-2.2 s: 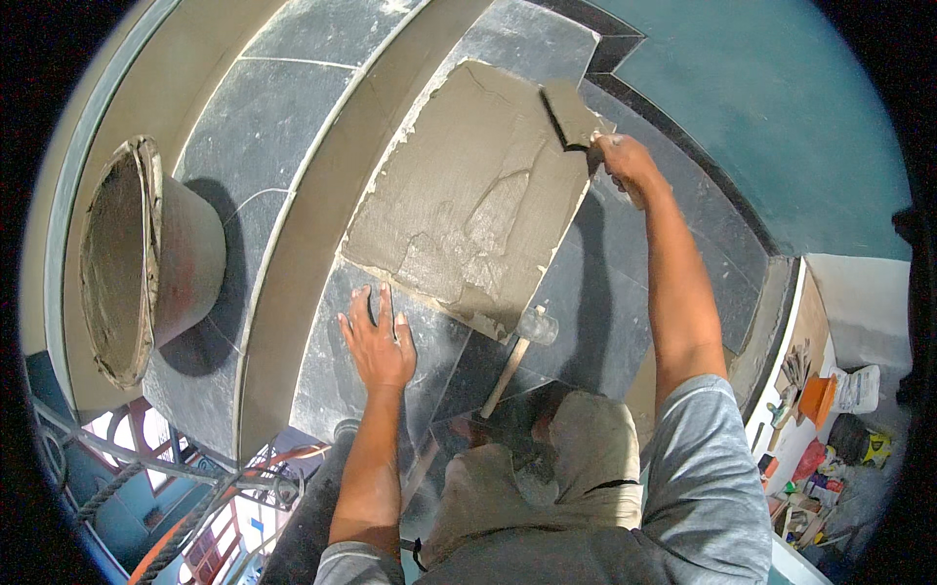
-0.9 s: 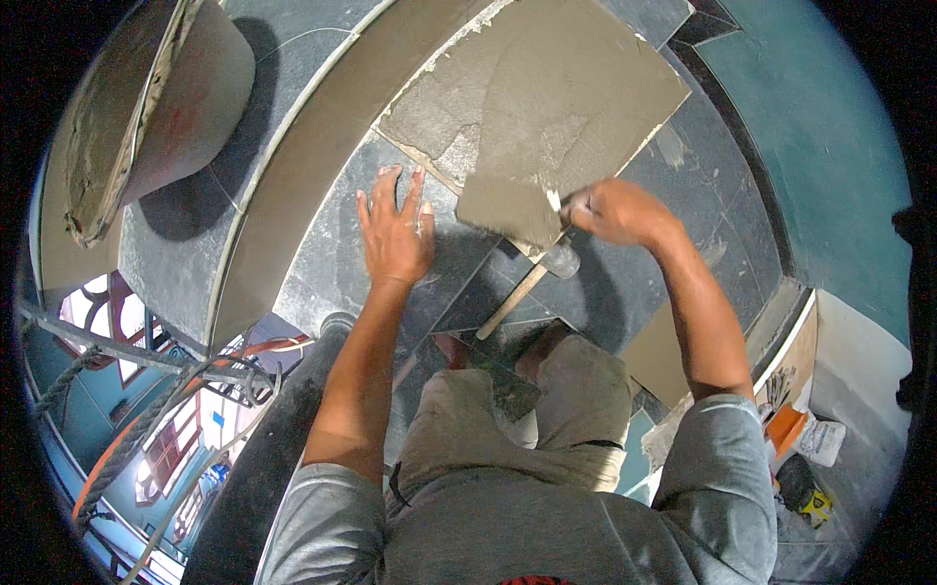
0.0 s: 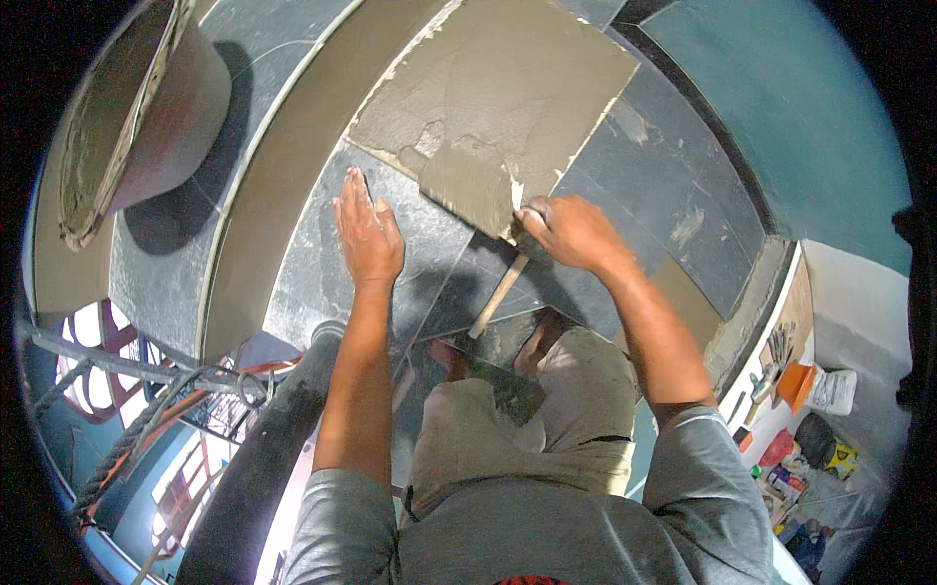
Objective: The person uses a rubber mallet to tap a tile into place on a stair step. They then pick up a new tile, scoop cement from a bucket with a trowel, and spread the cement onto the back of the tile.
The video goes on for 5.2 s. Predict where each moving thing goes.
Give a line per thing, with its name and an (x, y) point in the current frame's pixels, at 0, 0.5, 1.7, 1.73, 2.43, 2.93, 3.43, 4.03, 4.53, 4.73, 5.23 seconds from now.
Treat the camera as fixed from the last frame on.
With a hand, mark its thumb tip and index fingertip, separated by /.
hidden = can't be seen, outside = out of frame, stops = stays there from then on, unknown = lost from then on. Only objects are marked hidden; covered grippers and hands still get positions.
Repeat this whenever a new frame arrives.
mortar trowel with wooden handle: (488, 197) (521, 198) (593, 225) (585, 229) (574, 263) (579, 207) (608, 226) (573, 162) (559, 166) (516, 181) (487, 166)
left hand: (382, 202)/(356, 169) (392, 201)/(377, 169) (397, 204)/(393, 167) stops
right hand: (524, 218)/(536, 221) (550, 231)/(554, 230) (608, 275)/(615, 273) (598, 281)/(607, 277) (596, 305)/(611, 295) (580, 247)/(597, 237) (596, 272)/(605, 274) (595, 200)/(614, 204) (583, 200)/(601, 204) (549, 213)/(567, 214) (526, 191)/(548, 189)

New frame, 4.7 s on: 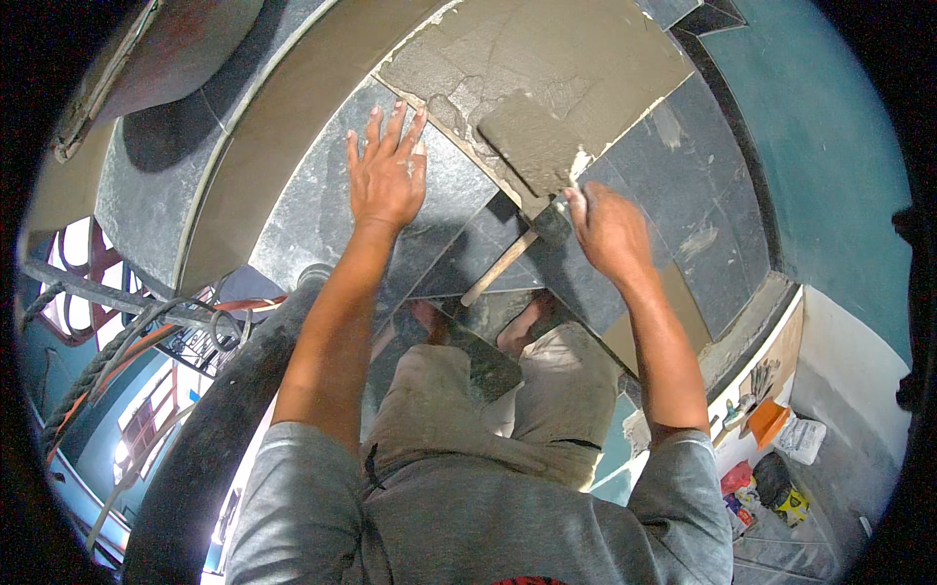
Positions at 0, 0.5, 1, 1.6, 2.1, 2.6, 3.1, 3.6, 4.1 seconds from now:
mortar trowel with wooden handle: (546, 155) (518, 133) (481, 106) (492, 66) (566, 73) (568, 118) (589, 148) (607, 170) (613, 111)
right hand: (573, 194)/(591, 201) (555, 167)/(576, 171) (510, 135)/(534, 139) (497, 99)/(524, 108) (571, 109)/(591, 119) (586, 157)/(600, 165) (606, 180)/(608, 192) (628, 212)/(636, 214) (639, 139)/(651, 144)

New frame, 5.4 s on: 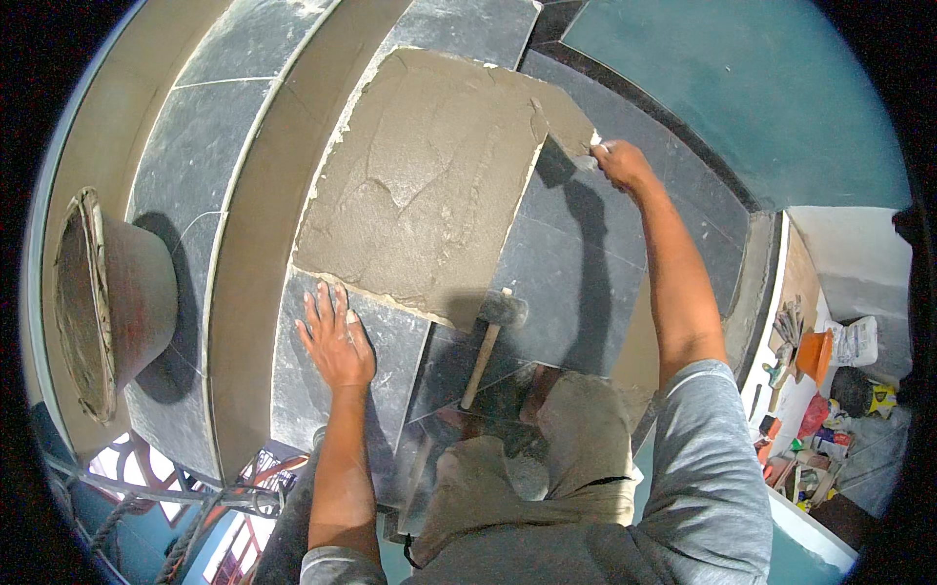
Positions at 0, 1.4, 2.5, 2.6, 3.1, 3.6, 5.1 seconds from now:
mortar trowel with wooden handle: (572, 129) (385, 197) (445, 99) (432, 89) (406, 158) (446, 185) (547, 142)
right hand: (590, 147)/(603, 164) (426, 215)/(436, 210) (444, 102)/(464, 119) (432, 96)/(455, 110) (426, 175)/(451, 171) (479, 200)/(493, 196) (556, 175)/(569, 182)

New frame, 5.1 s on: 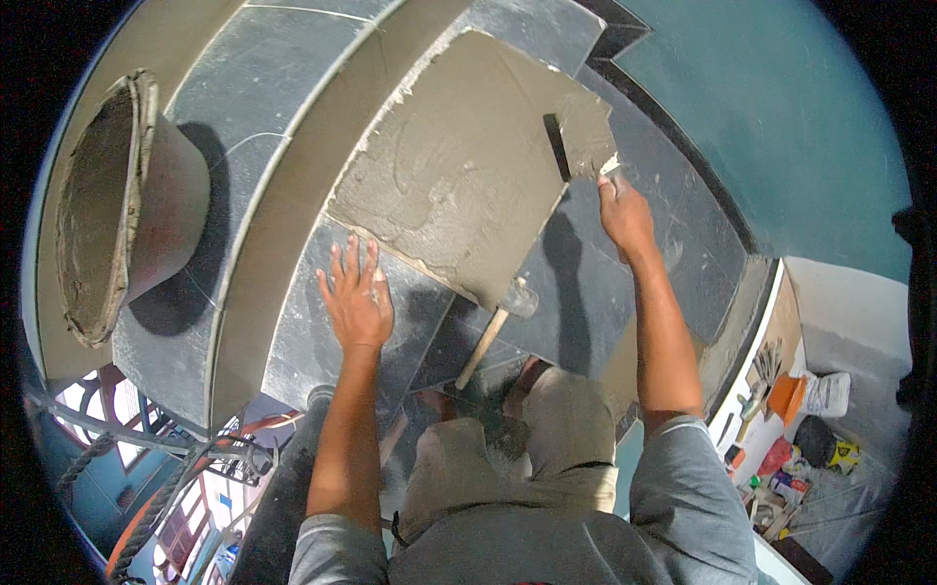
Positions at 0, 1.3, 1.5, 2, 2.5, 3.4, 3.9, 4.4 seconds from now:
mortar trowel with wooden handle: (591, 151) (483, 270) (509, 224) (502, 189) (608, 180) (569, 127) (132, 232) (106, 201)
right hand: (594, 182)/(602, 191) (519, 296)/(532, 288) (534, 257)/(551, 251) (523, 225)/(537, 224) (610, 205)/(616, 212) (573, 203)/(575, 203) (109, 208)/(110, 193) (574, 229)/(565, 225)

